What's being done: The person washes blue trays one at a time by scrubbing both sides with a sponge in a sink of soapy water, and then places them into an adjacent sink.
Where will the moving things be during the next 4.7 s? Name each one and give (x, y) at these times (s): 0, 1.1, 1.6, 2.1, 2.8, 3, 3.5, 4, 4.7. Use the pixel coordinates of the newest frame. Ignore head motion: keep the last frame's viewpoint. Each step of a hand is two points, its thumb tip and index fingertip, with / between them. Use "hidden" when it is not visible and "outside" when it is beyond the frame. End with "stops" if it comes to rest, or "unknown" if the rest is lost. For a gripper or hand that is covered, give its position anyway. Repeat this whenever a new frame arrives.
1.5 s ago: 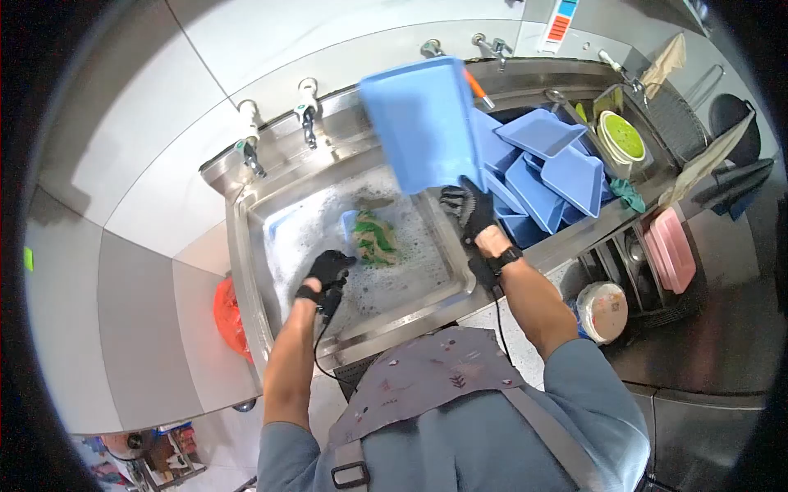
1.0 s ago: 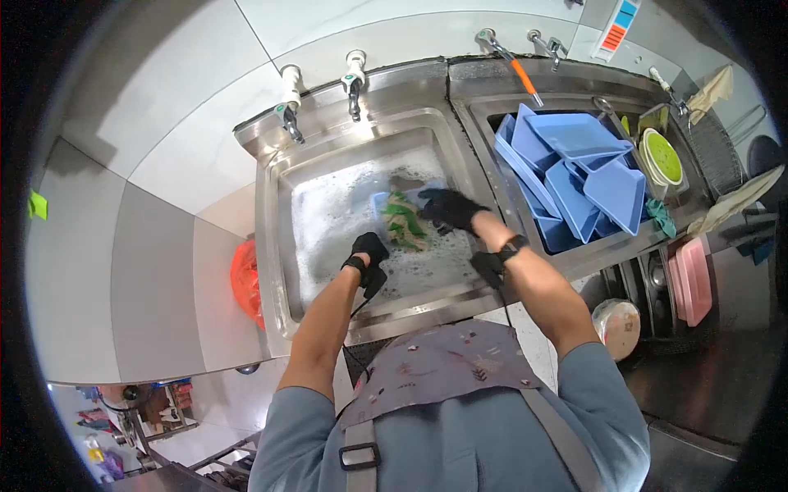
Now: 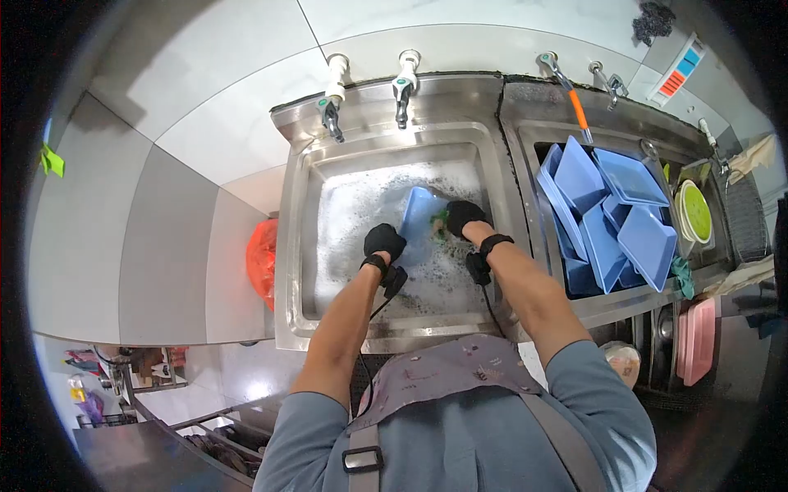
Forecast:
blue plastic tray: (425, 229) (429, 223) (421, 244) (424, 236) (414, 237) (416, 236) (394, 211) (374, 209) (361, 212)
green scrubbing sponge cloth: (443, 224) (437, 228) (413, 222) (422, 224) (426, 190) (426, 193) (384, 232) (415, 223) (401, 236)
left hand: (403, 240)/(393, 242) (413, 240)/(406, 240) (404, 259)/(406, 256) (421, 259)/(424, 252) (396, 248)/(394, 235) (398, 234)/(399, 228) (380, 242)/(372, 218) (359, 218)/(361, 214) (349, 233)/(349, 230)
right hand: (446, 216)/(449, 209) (432, 226)/(439, 219) (417, 225)/(417, 217) (425, 228)/(426, 228) (415, 193)/(420, 199) (419, 194)/(424, 197) (378, 235)/(374, 225) (410, 236)/(406, 234) (418, 219)/(420, 203)

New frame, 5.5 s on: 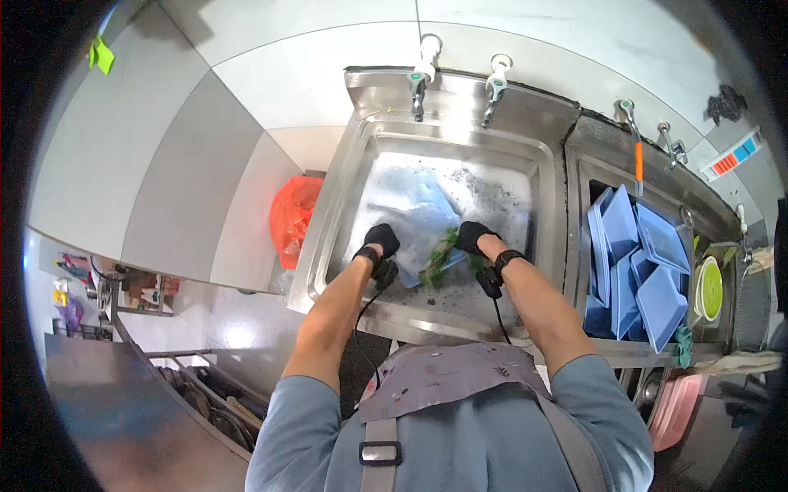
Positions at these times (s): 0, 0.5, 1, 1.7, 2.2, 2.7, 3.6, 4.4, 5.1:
blue plastic tray: (421, 228) (422, 219) (429, 218) (553, 220) (616, 205) (641, 214) stops
blue plastic tray: hidden (507, 269) (507, 269) (507, 269) (507, 269) (483, 267) (467, 239) (465, 238) (471, 236)
green scrubbing sponge cloth: (440, 256) (446, 250) (462, 265) (490, 249) (562, 215) (520, 208) (473, 250) (474, 227) (478, 211)
left hand: (396, 247)/(389, 241) (390, 235)/(391, 231) (443, 244)/(441, 229) (508, 251)/(511, 209) (507, 229)/(503, 205) (438, 255)/(430, 250) (428, 234)/(422, 231) (428, 235)/(420, 233) (430, 236)/(431, 227)
right hand: (454, 244)/(465, 241) (468, 248)/(465, 246) (466, 267)/(465, 273) (501, 231)/(493, 225) (569, 217)/(562, 205) (524, 209)/(519, 205) (483, 239)/(480, 231) (473, 222)/(476, 215) (483, 202)/(486, 192)

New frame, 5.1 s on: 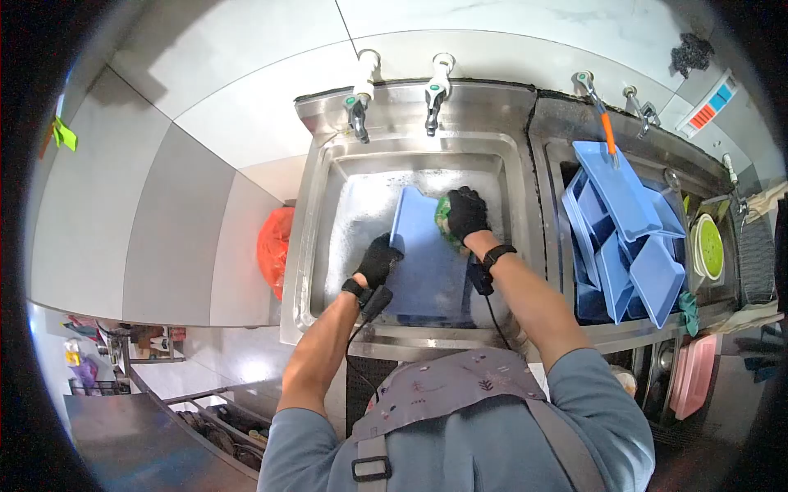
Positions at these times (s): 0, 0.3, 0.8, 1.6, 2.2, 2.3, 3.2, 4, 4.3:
blue plastic tray: (427, 253) (428, 247) (400, 233) (375, 228) (371, 234) (375, 241) (390, 242) (372, 233) (365, 249)
green scrubbing sponge cloth: (446, 219) (443, 222) (401, 266) (432, 247) (446, 217) (440, 218) (378, 231) (421, 272) (413, 246)
left hand: (400, 253)/(402, 244) (407, 237)/(408, 232) (378, 223)/(383, 219) (360, 225)/(362, 231) (336, 219)/(355, 220) (345, 228)/(354, 224) (390, 245)/(388, 231) (373, 226)/(373, 215) (378, 227)/(367, 229)
right hand: (449, 209)/(451, 198) (450, 216)/(453, 205) (402, 266)/(389, 251) (439, 243)/(440, 233) (449, 213)/(439, 193) (449, 216)/(435, 198) (386, 232)/(380, 215) (416, 262)/(414, 266) (412, 244)/(410, 249)

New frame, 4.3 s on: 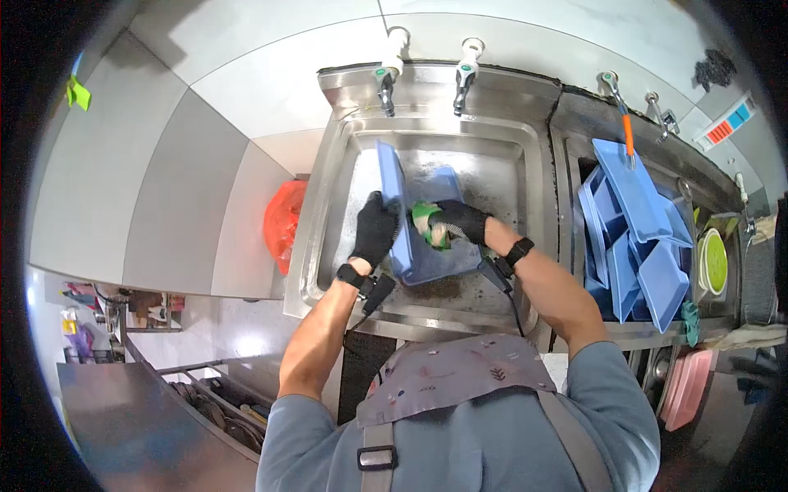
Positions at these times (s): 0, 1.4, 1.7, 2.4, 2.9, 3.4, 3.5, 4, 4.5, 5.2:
blue plastic tray: (395, 212) (450, 235) (458, 217) (431, 177) (409, 172) (452, 155) (476, 143) (611, 185) (533, 367) (533, 367)
green scrubbing sponge cloth: (430, 224) hidden (490, 189) (481, 162) (489, 197) (466, 242) (457, 250) (459, 257) (462, 265) (447, 271)
left hand: (397, 201)/(385, 202) (415, 245)/(406, 233) (424, 247)/(415, 239) (414, 215)/(413, 217) (401, 205)/(397, 214) (455, 188)/(449, 182) (485, 191)/(475, 192) (620, 240)/(614, 237) (593, 248)/(602, 233) (559, 247)/(568, 238)
right hand: (429, 222)/(426, 227) (475, 229)/(484, 228) (479, 199)/(490, 197) (465, 167)/(476, 149) (479, 202)/(492, 177) (467, 255)/(472, 241) (462, 261)/(464, 251) (470, 279)/(471, 264) (474, 281)/(476, 268) (463, 271)/(463, 265)

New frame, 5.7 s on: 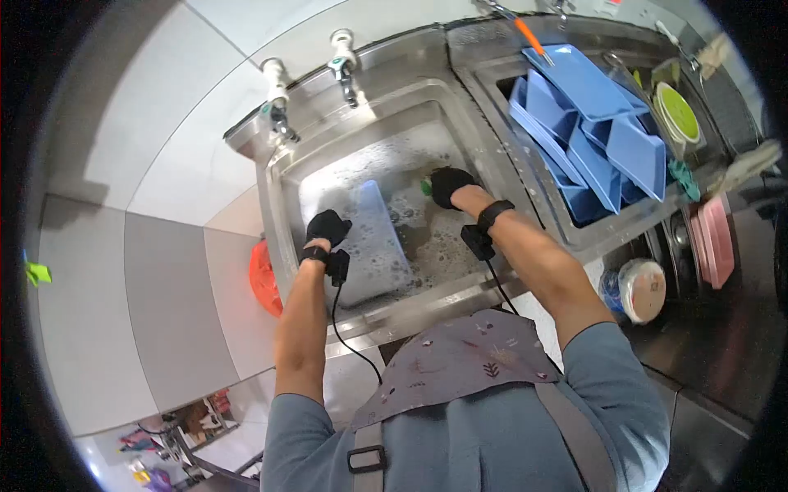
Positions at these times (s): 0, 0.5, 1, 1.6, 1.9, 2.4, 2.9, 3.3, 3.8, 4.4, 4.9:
blue plastic tray: (367, 244) (376, 241) (389, 231) (399, 229) (380, 218) (363, 209) (371, 209) (355, 195) (338, 225) (335, 218) (348, 213)
green scrubbing sponge cloth: (428, 186) (422, 202) (413, 189) (376, 225) (409, 215) (398, 238) (409, 176) (395, 193) (378, 215) (313, 215) (388, 183)
left hand: (349, 225)/(335, 223) (344, 240)/(340, 243) (365, 226)/(359, 223) (370, 236)/(370, 225) (357, 240)/(356, 232) (345, 235)/(342, 228) (346, 229)/(340, 216) (316, 202)/(316, 207) (305, 226)/(312, 214) (330, 238)/(325, 235) (340, 232)/(337, 234)
right hand: (428, 191)/(436, 190) (413, 208)/(422, 200) (413, 198)/(411, 183) (385, 233)/(375, 222) (413, 224)/(408, 216) (401, 242)/(397, 234) (397, 180)/(394, 171) (385, 177)/(383, 160) (389, 223)/(370, 212) (314, 217)/(301, 205) (372, 170)/(377, 173)

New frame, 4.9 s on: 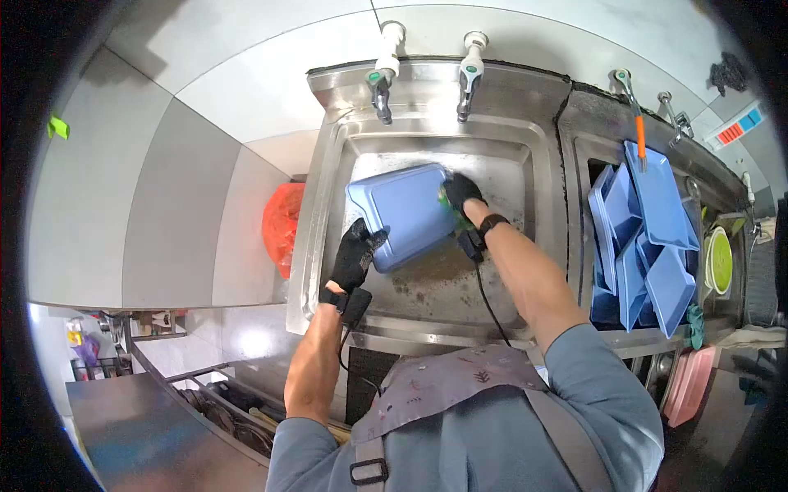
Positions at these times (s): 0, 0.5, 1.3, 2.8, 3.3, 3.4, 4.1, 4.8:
blue plastic tray: (401, 215) (401, 203) (432, 200) (359, 229) (363, 233) (364, 234) (410, 253) (401, 206)
blue plastic tray: (406, 215) (410, 203) (442, 200) (458, 208) (447, 212) (451, 207) (456, 179) (461, 198)
green scrubbing sponge cloth: (447, 199) (437, 237) (476, 231) hidden hidden hidden hidden hidden
left hand: (387, 232)/(382, 232) (388, 223)/(398, 207) (449, 206)/(438, 215) (339, 220)/(327, 211) (345, 225)/(331, 213) (342, 224)/(328, 213) (420, 289)/(417, 279) (413, 259)/(411, 256)
right hand: (439, 180)/(441, 184) (422, 218)/(419, 215) (442, 219)/(457, 203) (478, 217)/(488, 215) (468, 229)/(472, 211) (472, 218)/(478, 206) (486, 175)/(491, 157) (476, 212)/(483, 206)

